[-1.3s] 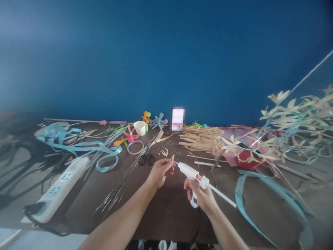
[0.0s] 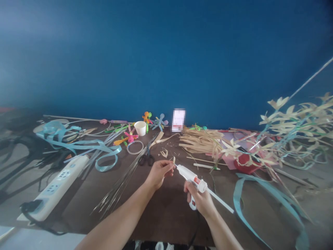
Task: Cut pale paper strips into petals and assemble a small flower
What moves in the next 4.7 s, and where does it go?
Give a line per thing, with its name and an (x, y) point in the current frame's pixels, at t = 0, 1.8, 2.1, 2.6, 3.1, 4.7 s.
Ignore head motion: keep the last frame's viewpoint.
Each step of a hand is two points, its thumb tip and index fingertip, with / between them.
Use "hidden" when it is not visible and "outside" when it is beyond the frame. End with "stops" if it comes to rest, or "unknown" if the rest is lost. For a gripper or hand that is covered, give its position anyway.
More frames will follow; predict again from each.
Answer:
white hot glue gun: (191, 178) (191, 178) (192, 174) (197, 169) (197, 170) (190, 176)
small pale paper petal piece: (174, 160) (175, 161) (174, 160) (198, 203) (201, 203) (173, 159)
left hand: (174, 164)/(175, 165) (174, 165)/(175, 166) (174, 164)/(174, 165) (191, 200)/(197, 202) (193, 202)/(197, 201) (173, 162)/(173, 164)
right hand: (187, 182)/(187, 192) (186, 182)/(190, 197) (196, 175)/(187, 186) (206, 169)/(192, 172) (207, 171)/(191, 173) (192, 181)/(188, 187)

